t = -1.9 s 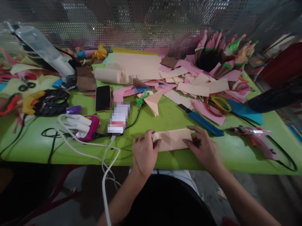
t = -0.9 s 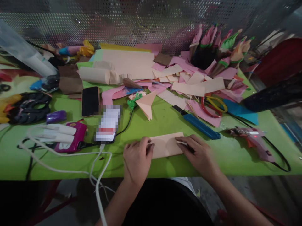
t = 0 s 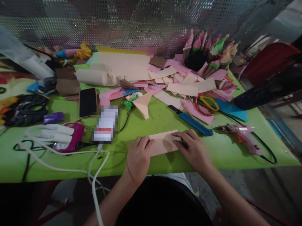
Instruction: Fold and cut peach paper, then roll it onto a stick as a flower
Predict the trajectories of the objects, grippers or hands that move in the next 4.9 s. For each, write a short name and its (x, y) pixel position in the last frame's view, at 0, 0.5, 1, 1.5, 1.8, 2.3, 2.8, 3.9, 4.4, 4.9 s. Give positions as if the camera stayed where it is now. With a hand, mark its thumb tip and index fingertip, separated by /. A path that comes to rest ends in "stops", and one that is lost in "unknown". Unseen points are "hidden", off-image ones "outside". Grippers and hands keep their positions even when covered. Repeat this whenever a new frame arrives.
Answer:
peach paper sheet: (163, 143) (161, 142) (163, 142) (162, 143) (162, 144) (155, 147) (164, 150) (161, 140) (159, 141) (159, 142)
left hand: (151, 144)/(153, 144) (163, 170)/(167, 149) (162, 170)/(162, 149) (149, 170)/(154, 153) (142, 170)/(146, 156) (143, 161)/(143, 146) (138, 159)/(153, 152) (145, 145)/(144, 140) (145, 147)/(145, 139) (145, 147)/(146, 140)
right hand: (176, 140)/(172, 135) (175, 139)/(171, 135) (166, 172)/(160, 155) (180, 165)/(175, 151) (180, 161)/(174, 150) (161, 149)/(150, 134) (175, 147)/(175, 157) (176, 140)/(178, 141) (175, 141)/(169, 140) (175, 141)/(169, 140)

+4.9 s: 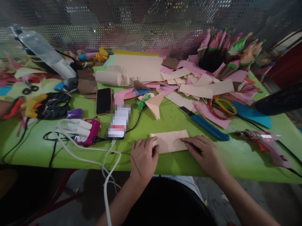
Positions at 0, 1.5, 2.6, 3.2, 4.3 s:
peach paper sheet: (170, 142) (171, 140) (168, 140) (170, 140) (182, 155)
left hand: (155, 146)/(156, 139) (170, 166)/(172, 151) (157, 169)/(158, 150) (152, 163)/(153, 151) (168, 174)/(169, 152)
right hand: (186, 143)/(180, 141) (172, 168)/(166, 151) (171, 165)/(165, 150) (178, 147)/(174, 133) (203, 153)/(193, 151)

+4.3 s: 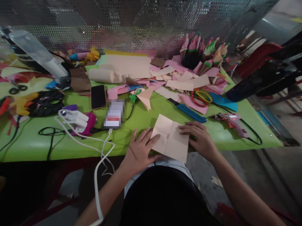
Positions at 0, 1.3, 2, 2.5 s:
peach paper sheet: (171, 138) (167, 129) (165, 127) (164, 125)
left hand: (160, 155)/(159, 136) (152, 141)/(151, 143) (157, 143)/(159, 135) (157, 134)/(159, 133)
right hand: (187, 135)/(179, 134) (184, 131)/(182, 132) (178, 126)/(175, 122) (174, 131)/(170, 127)

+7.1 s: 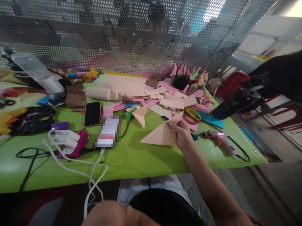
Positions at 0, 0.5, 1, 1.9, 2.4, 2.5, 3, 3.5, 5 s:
peach paper sheet: (164, 134) (166, 132) (162, 121) (173, 117) (168, 114) (164, 109) (163, 106) (165, 110) (162, 115)
right hand: (167, 124)/(171, 122) (168, 122)/(170, 121) (161, 112)/(163, 110) (184, 98)/(185, 103) (180, 99)/(179, 101) (180, 99)/(178, 98) (172, 105)/(171, 103) (166, 109)/(165, 110) (157, 117)/(157, 114)

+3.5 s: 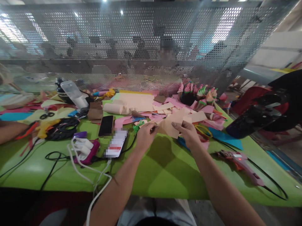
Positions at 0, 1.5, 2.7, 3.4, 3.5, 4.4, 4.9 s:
left hand: (157, 128)/(158, 128) (159, 127)/(161, 128) (164, 131)/(167, 125) (160, 133)/(161, 120) (159, 133)/(159, 119) (159, 129)/(161, 127) (159, 126)/(158, 126)
right hand: (171, 124)/(171, 125) (162, 132)/(162, 129) (163, 129)/(164, 128) (170, 125)/(171, 123) (172, 123)/(173, 123) (169, 127)/(171, 127) (172, 125)/(174, 125)

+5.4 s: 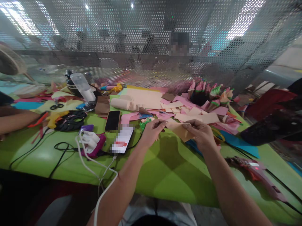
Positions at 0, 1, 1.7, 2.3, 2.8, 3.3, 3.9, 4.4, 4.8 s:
peach paper sheet: (178, 129) (176, 132) (176, 131) (176, 133) (176, 133) (178, 131) (175, 134) (172, 132) (172, 131)
left hand: (167, 122)/(167, 124) (167, 127)/(169, 128) (170, 126)/(171, 132) (170, 128)/(170, 130) (170, 128)/(171, 129) (169, 124)/(166, 128) (170, 127)/(171, 129) (166, 124)/(167, 124) (168, 123)/(166, 123)
right hand: (183, 124)/(184, 125) (179, 127)/(179, 128) (178, 129)/(179, 128) (178, 129)/(178, 128) (179, 127)/(177, 124) unknown

